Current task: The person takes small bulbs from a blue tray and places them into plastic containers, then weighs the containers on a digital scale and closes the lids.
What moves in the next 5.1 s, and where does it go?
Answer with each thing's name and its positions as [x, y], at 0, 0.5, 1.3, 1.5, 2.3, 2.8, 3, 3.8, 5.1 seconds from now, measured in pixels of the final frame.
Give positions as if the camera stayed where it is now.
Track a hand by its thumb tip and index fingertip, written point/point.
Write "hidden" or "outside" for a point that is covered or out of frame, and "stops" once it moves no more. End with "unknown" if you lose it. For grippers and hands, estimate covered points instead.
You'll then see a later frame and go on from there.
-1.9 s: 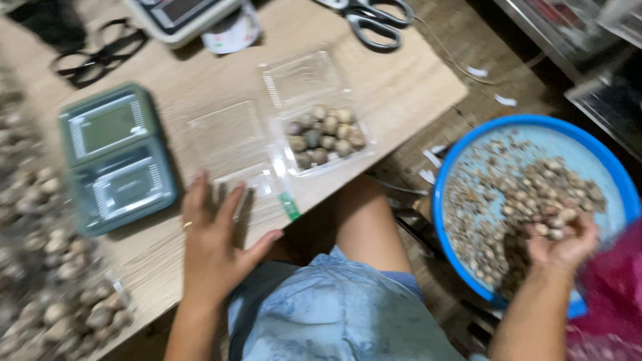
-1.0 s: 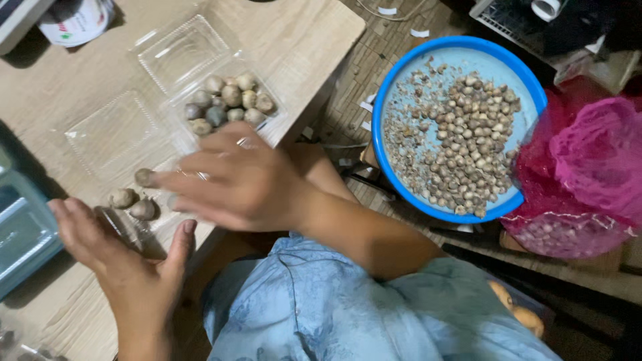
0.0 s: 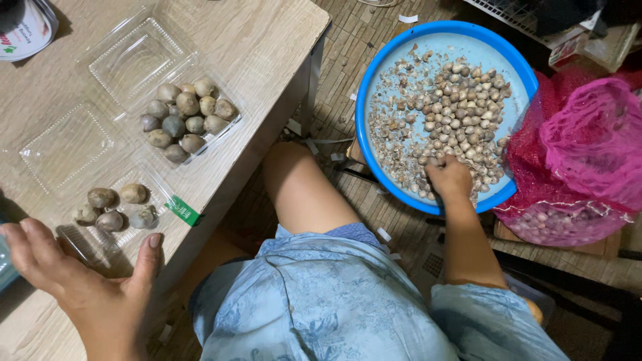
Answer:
handful of small bulbs: hidden [434, 159] [445, 155] [453, 153] [276, 130] [222, 154] [200, 164] [103, 207] [103, 207]
left hand: [154, 240]/[29, 223] [155, 241]/[39, 218] [152, 239]/[46, 215] [150, 238]/[43, 213] [144, 239]/[7, 231] [155, 243]/[44, 221] [137, 247]/[18, 233] [147, 237]/[36, 220] [145, 238]/[56, 213]
right hand: [428, 161]/[437, 166] [418, 158]/[429, 165] [432, 150]/[434, 149] [460, 147]/[455, 132] [256, 144]/[256, 113] [90, 241]/[57, 212] [84, 242]/[28, 208] [472, 176]/[473, 165] [440, 186]/[455, 181]

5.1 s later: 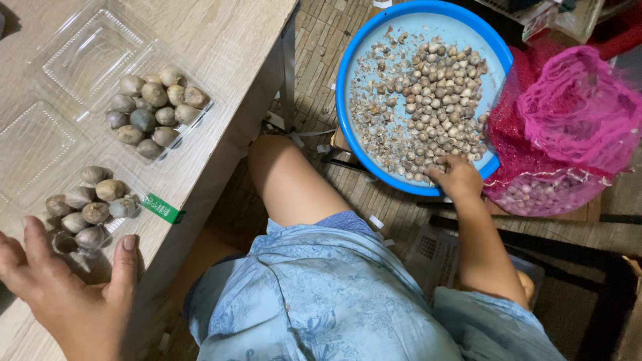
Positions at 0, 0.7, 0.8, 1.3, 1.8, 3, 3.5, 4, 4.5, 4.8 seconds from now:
clear plastic clamshell container: [60, 186] [60, 186] [60, 186] [60, 186] [60, 186] [60, 186] [75, 204] [116, 216] [113, 222] outside
handful of small bulbs: hidden hidden hidden [429, 168] [414, 163] [46, 225] hidden hidden hidden hidden
left hand: [129, 242]/[31, 224] [133, 242]/[41, 220] [132, 243]/[40, 221] [130, 245]/[37, 223] [122, 246]/[12, 234] [120, 250]/outside [86, 274]/[51, 258] [120, 271]/[86, 248] [104, 291]/[70, 259] outside
right hand: [425, 169]/[439, 163] [416, 178]/[427, 175] [414, 178]/[426, 174] [413, 163]/[412, 164] [409, 143]/[411, 141] [47, 253]/[5, 184] [111, 188]/[119, 176] [164, 205]/[124, 183] [146, 196]/[138, 172] [26, 132]/outside

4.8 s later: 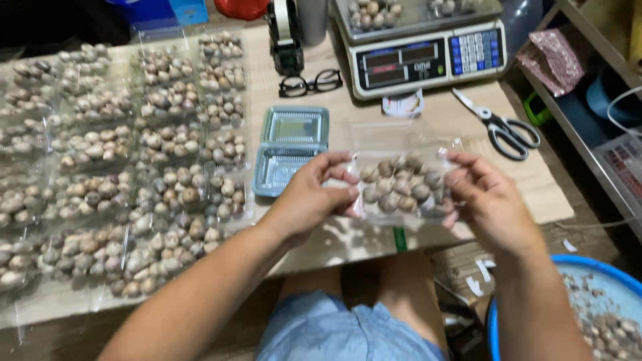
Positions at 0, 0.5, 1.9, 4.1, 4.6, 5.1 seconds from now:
clear plastic clamshell container: [398, 170] outside outside stops
left hand: [357, 191]/[353, 160] outside [414, 192]/[405, 177] [409, 202]/[404, 187] [415, 208]/[406, 177] [405, 200]/[405, 180]
right hand: [450, 180]/[442, 157] outside [480, 196]/[476, 186] outside outside [480, 195]/[476, 187]

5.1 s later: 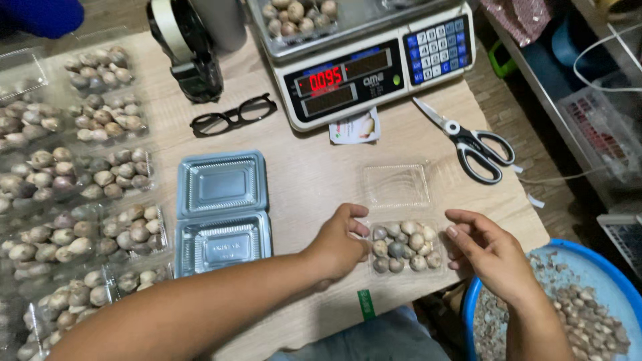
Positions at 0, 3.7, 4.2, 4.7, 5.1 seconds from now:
right hand: [451, 231]/[445, 216] outside [348, 232]/[344, 223] [264, 276]/[263, 268] [265, 270]/[263, 258]

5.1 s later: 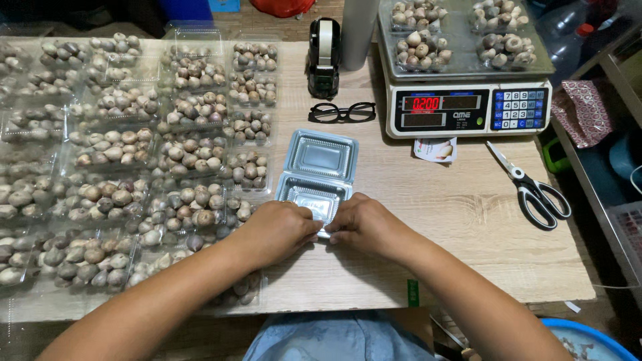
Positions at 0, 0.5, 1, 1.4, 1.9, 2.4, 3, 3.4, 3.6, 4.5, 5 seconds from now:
clear plastic clamshell container: hidden hidden [324, 176] [423, 146] [505, 262] stops
stack of bluish plastic containers: [316, 183] [315, 181] [315, 202] [309, 178] [318, 186] [318, 180] stops
left hand: [313, 237]/[309, 235] [322, 231]/[315, 227] [338, 244]/[334, 213] [310, 242]/[335, 218] [314, 243]/[309, 234] [316, 237]/[312, 229] [317, 235]/[314, 227] [316, 229]/[320, 219] [310, 225]/[316, 221] [304, 226]/[304, 221] [305, 221]/[305, 219]
right hand: [330, 241]/[330, 231] [335, 225]/[341, 222] [376, 178]/[373, 176] [473, 194]/[474, 189] [514, 310]/[518, 288] [332, 238]/[331, 235] [390, 260]/[379, 236] outside/[367, 340] [390, 337]/[370, 315] [335, 229]/[332, 220] [337, 227]/[340, 222]

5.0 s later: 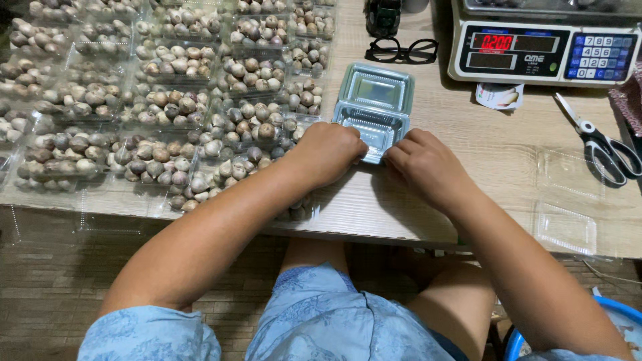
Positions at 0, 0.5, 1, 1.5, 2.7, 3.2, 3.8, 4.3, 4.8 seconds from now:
clear plastic clamshell container: hidden [372, 106] [478, 140] [467, 185] [438, 174] stops
stack of bluish plastic containers: [372, 112] [368, 113] [370, 111] [377, 140] stops
round blue tray: [607, 336] [607, 336] [607, 336] [607, 336] outside stops
left hand: [358, 155]/[357, 154] [372, 162]/[375, 166] [373, 164]/[375, 160] [461, 255]/[469, 218] [442, 234]/[440, 203] [444, 238]/[439, 204] [444, 236]/[441, 205] [444, 232]/[444, 204] [444, 230]/[444, 203]
right hand: [388, 166]/[391, 160] [410, 115]/[408, 113] [519, 191]/[515, 182] [536, 240]/[558, 234] outside outside outside outside outside

